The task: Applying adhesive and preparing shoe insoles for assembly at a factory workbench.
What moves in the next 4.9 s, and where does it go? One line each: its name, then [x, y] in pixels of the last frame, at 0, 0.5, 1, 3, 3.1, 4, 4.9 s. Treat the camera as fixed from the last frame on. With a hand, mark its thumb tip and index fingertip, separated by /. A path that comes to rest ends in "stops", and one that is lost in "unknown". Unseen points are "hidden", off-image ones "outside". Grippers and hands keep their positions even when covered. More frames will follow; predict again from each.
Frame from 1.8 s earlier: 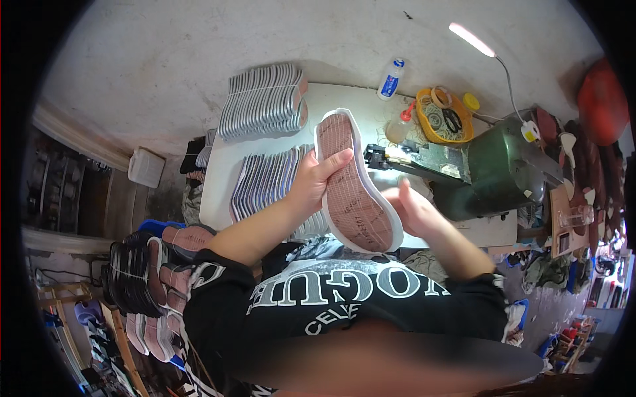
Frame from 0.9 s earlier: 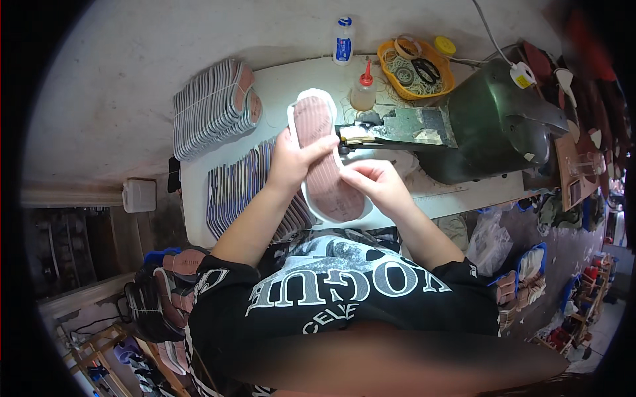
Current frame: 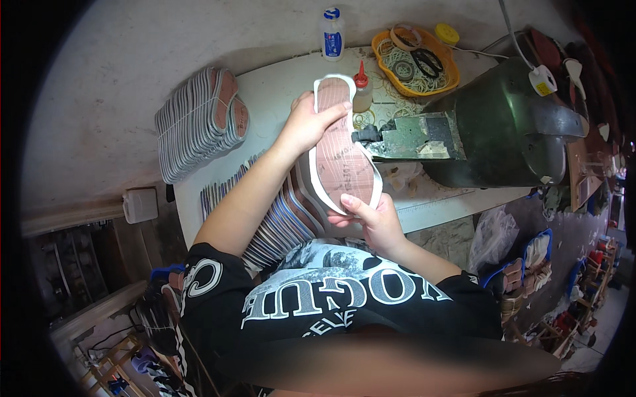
pink insole with white edging: [339, 148] [328, 146] [317, 140] [308, 193] [309, 195] [346, 170] [336, 140]
left hand: [345, 106]/[340, 102] [333, 151]/[341, 128] [333, 143]/[325, 131] [331, 160]/[313, 171] [333, 160]/[314, 173] [335, 149]/[323, 160] [338, 149]/[335, 123]
right hand: [348, 197]/[336, 196] [339, 173]/[327, 174] [340, 180]/[327, 175] [365, 159]/[353, 166] [365, 161]/[354, 167] [353, 227]/[347, 225] [355, 162]/[333, 167]

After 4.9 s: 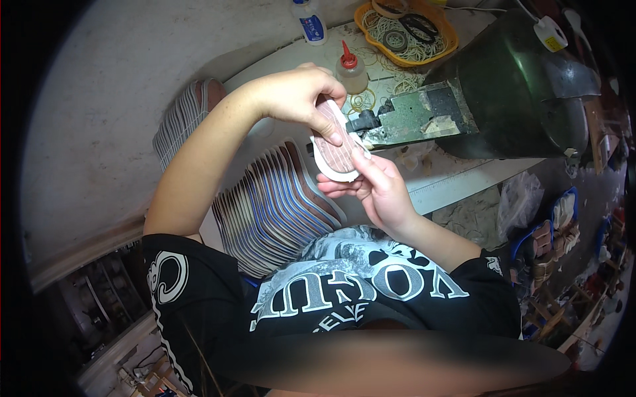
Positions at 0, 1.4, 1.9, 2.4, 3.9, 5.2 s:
pink insole with white edging: [332, 132] [325, 204] [360, 173] [299, 203] [317, 223] [322, 224]
left hand: [336, 141]/[329, 112] [342, 146]/[326, 167] [339, 128]/[316, 158] [284, 159]/[306, 159] [303, 200]/[311, 182] [310, 202]/[318, 186]
right hand: [354, 154]/[333, 161] [358, 155]/[343, 161] [385, 189]/[376, 188] [336, 206]/[335, 189] [340, 218]/[341, 204] [343, 215]/[347, 203]

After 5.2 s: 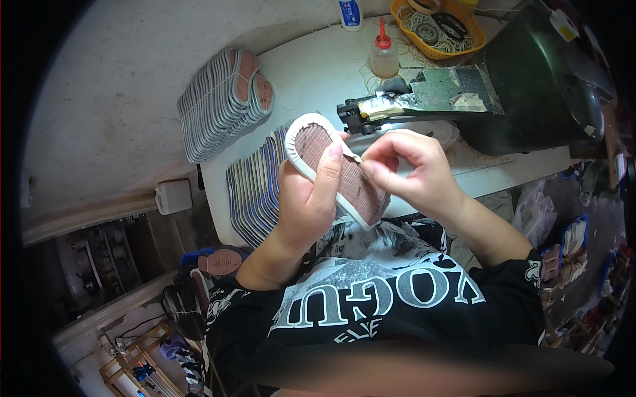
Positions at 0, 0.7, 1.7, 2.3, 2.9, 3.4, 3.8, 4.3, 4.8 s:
pink insole with white edging: [344, 174] [352, 169] [339, 154] [339, 149] [347, 140] [370, 159] stops
pink insole with white edging: [325, 161] [325, 161] [325, 161] [325, 161] [317, 167] [297, 186] [325, 180] [327, 152] [368, 117]
left hand: [334, 148]/[344, 138] [345, 135]/[353, 125] [320, 102]/[319, 105] [345, 190]/[329, 160] [330, 197]/[320, 170] [301, 173]/[271, 155] [338, 151]/[345, 135] [344, 131]/[333, 116] [359, 77]/[357, 72]
right hand: [367, 172]/[372, 162] [377, 164]/[380, 159] [373, 211]/[370, 200] [357, 174]/[358, 146] [341, 172]/[357, 155] [353, 213]/[362, 205] [366, 172]/[331, 165] [354, 165]/[353, 169] [390, 163]/[378, 154]

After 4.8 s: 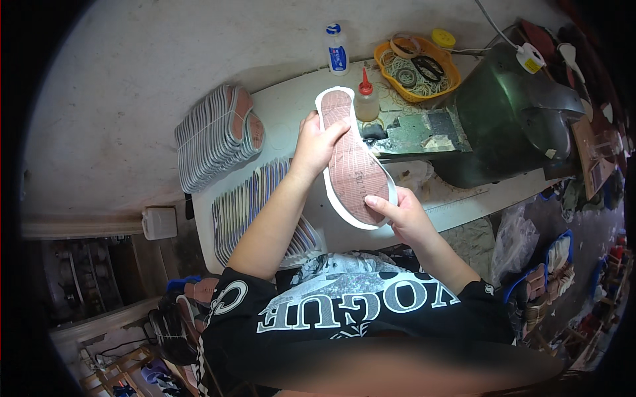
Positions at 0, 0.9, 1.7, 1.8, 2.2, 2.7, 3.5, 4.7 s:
pink insole with white edging: [351, 161] [338, 150] [310, 162] [312, 172] [359, 191] [360, 179] [348, 146] [315, 192]
left hand: [345, 123]/[343, 117] [343, 155]/[341, 133] [330, 149]/[318, 148] [333, 152]/[319, 156] [355, 159]/[343, 184] [348, 156]/[333, 171] [333, 112]/[313, 85] [347, 152]/[332, 170]
right hand: [370, 200]/[359, 193] [351, 172]/[338, 176] [356, 157]/[342, 172] [359, 156]/[344, 169] [360, 194]/[354, 188] [373, 199]/[366, 198] [363, 174]/[342, 183] [363, 144]/[346, 160]

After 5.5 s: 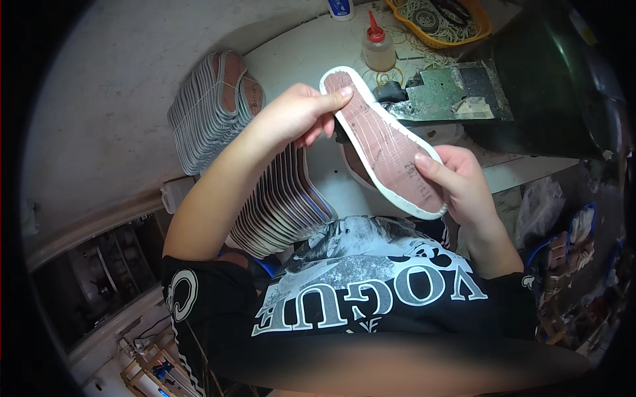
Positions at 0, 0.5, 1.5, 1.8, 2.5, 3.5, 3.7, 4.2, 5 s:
pink insole with white edging: [380, 141] [345, 158] [343, 168] [343, 168] hidden hidden hidden hidden hidden
pink insole with white edging: [309, 182] [309, 182] [301, 176] [308, 197] [322, 149] [351, 114] [342, 112] [310, 145] [286, 170]
left hand: [354, 89]/[327, 133] [272, 176]/[274, 177] [279, 180]/[259, 159] [304, 186]/[301, 160] [324, 125]/[307, 104] [335, 59]/[332, 70] [311, 46]/[298, 55] [321, 159]/[317, 142] [283, 172]/[299, 135]
right hand: [420, 157]/[402, 163] [365, 185]/[367, 166] [337, 217]/[326, 204] [334, 224]/[323, 212] [362, 204]/[355, 192] [372, 156]/[352, 162] [366, 138]/[347, 150] [349, 200]/[344, 199] [358, 185]/[361, 175]

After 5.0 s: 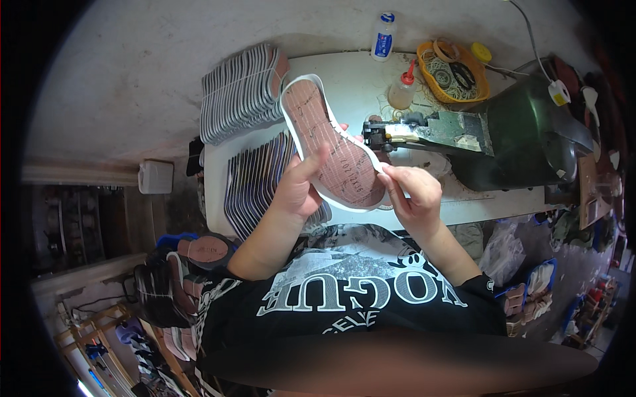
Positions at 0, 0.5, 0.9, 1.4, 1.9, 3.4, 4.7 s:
pink insole with white edging: [329, 149] [328, 169] [335, 172] [338, 172] [347, 178] [384, 133] [360, 124]
left hand: [330, 148]/[341, 129] [337, 172]/[337, 146] [342, 179]/[346, 155] [347, 179]/[350, 159] [360, 188]/[365, 173] [386, 120]/[380, 112] [379, 126]/[360, 116]
right hand: [382, 177]/[388, 169] [379, 179]/[379, 170] [384, 172]/[382, 159] [377, 171]/[377, 168] [383, 177]/[389, 172] [389, 184]/[374, 183] [394, 136]/[373, 141]

